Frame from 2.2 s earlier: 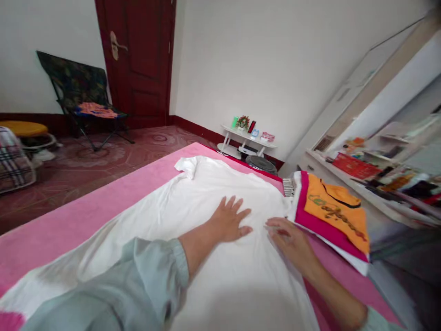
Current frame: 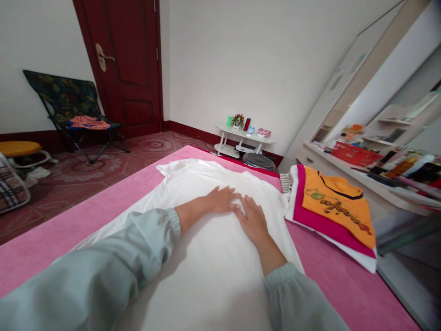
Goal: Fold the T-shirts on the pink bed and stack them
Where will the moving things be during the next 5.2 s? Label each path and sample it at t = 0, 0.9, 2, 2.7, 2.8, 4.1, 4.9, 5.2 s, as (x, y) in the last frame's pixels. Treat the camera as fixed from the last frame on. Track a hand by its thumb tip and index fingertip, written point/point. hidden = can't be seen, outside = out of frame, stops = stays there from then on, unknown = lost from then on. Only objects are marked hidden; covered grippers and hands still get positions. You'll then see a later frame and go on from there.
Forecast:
white T-shirt: (210, 239) (197, 245) (214, 238) (218, 235) (217, 234) (206, 251) (202, 234) (202, 232)
left hand: (232, 198)/(230, 186) (179, 228)/(188, 206) (225, 189)/(221, 179) (217, 174)/(212, 166) (216, 175)/(211, 167) (192, 196)/(188, 185) (173, 179)/(171, 171) (184, 164)/(179, 156)
right hand: (238, 208)/(241, 198) (238, 208)/(239, 198) (234, 199)/(237, 190) (244, 182)/(248, 177) (244, 182)/(249, 177) (238, 207)/(244, 198) (227, 207)/(224, 200) (227, 207)/(224, 200)

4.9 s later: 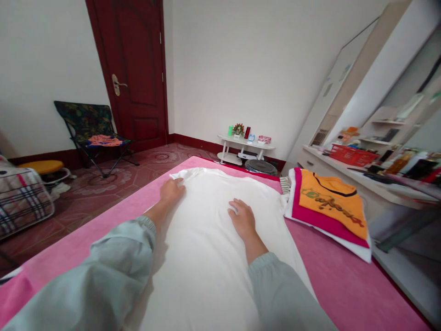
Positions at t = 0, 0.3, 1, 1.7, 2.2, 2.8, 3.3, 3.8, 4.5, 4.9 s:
white T-shirt: (210, 234) (211, 232) (213, 245) (231, 251) (233, 243) (229, 234) (229, 235) (232, 236) (232, 235) (230, 247)
left hand: (183, 186)/(181, 179) (192, 173)/(188, 166) (187, 222)/(186, 212) (199, 326)/(210, 301) (234, 223)/(231, 210) (223, 215)/(223, 205) (219, 214)/(224, 212) (222, 214)/(225, 210) (219, 209)/(221, 208) (215, 205)/(219, 202)
right hand: (231, 209)/(229, 203) (231, 209)/(229, 203) (233, 210)/(230, 202) (234, 206)/(232, 200) (240, 205)/(239, 200) (237, 183)/(241, 176) (238, 182)/(236, 180) (235, 181)/(241, 176) (238, 185)/(242, 176) (228, 193)/(241, 184)

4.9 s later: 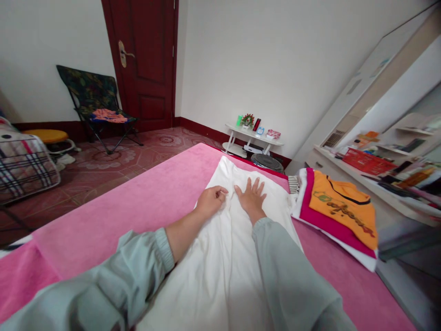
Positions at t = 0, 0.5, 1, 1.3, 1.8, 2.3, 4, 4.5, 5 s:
white T-shirt: (234, 239) (232, 259) (244, 268) (248, 263) (244, 267) (244, 257) (237, 240) (236, 253) (228, 249)
left hand: (224, 196)/(228, 194) (203, 231)/(201, 224) outside/(181, 280) (153, 303)/(181, 273) outside (213, 228)/(219, 218) (236, 211)/(234, 196) (234, 211)/(233, 198) (233, 205)/(234, 194)
right hand: (237, 186)/(250, 178) (235, 235)/(235, 213) outside (221, 308)/(221, 317) outside (191, 327)/(190, 276) unknown

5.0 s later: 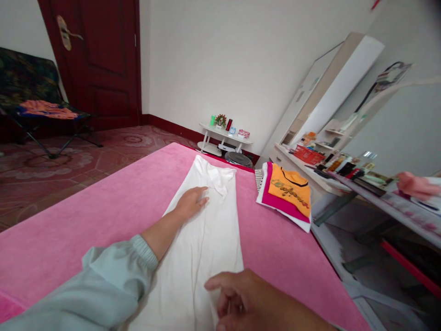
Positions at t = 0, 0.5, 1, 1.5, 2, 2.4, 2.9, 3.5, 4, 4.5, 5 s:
white T-shirt: (203, 234) (207, 226) (209, 222) (206, 222) (207, 218) (208, 214) stops
left hand: (207, 198)/(208, 189) (210, 188)/(209, 178) (218, 181)/(218, 179) (206, 170)/(207, 168) (207, 182)/(210, 172) (212, 174)/(207, 180) (203, 178)/(199, 167) (197, 175)/(200, 162) (201, 176)/(198, 167) (202, 179)/(205, 167) (212, 178)/(213, 175)
right hand: (218, 320)/(206, 285) (216, 246)/(206, 240) (219, 244)/(215, 247) (207, 250)/(201, 243) (211, 245)/(204, 235) (218, 186)/(217, 182) (225, 170)/(226, 166) (224, 170)/(226, 165) (215, 175)/(218, 169) (211, 178)/(212, 172) (219, 176)/(214, 176)

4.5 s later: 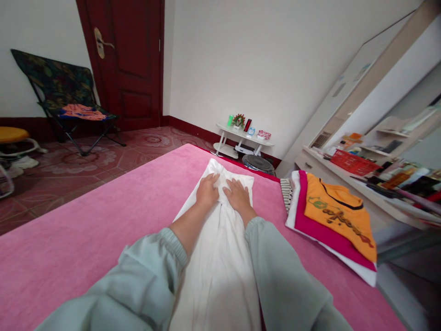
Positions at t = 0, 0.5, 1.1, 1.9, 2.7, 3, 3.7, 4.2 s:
white T-shirt: (219, 237) (220, 237) (224, 233) (225, 235) (216, 250) (207, 271) (194, 325) outside
left hand: (215, 189)/(220, 176) (227, 191)/(228, 187) (225, 195)/(227, 197) (225, 195)/(226, 197) (217, 183)/(221, 181) (217, 208)/(220, 190) outside (199, 294)/(201, 261)
right hand: (226, 188)/(228, 180) (236, 187)/(230, 186) (257, 181)/(254, 177) (258, 175)/(257, 170) (225, 229)/(227, 210) (226, 235)/(228, 215) unknown

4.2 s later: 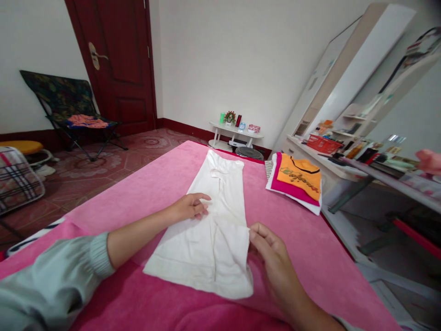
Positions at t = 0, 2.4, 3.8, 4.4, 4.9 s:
white T-shirt: (215, 213) (224, 186) (221, 190) (220, 188) (219, 205)
left hand: (212, 207)/(211, 202) (215, 162)/(212, 164) (228, 188)/(225, 179) (204, 213)/(213, 201) (203, 226)/(203, 229)
right hand: (247, 231)/(249, 244) (248, 170)/(242, 174) (228, 189)/(228, 180) (239, 220)/(237, 203) (239, 221)/(244, 230)

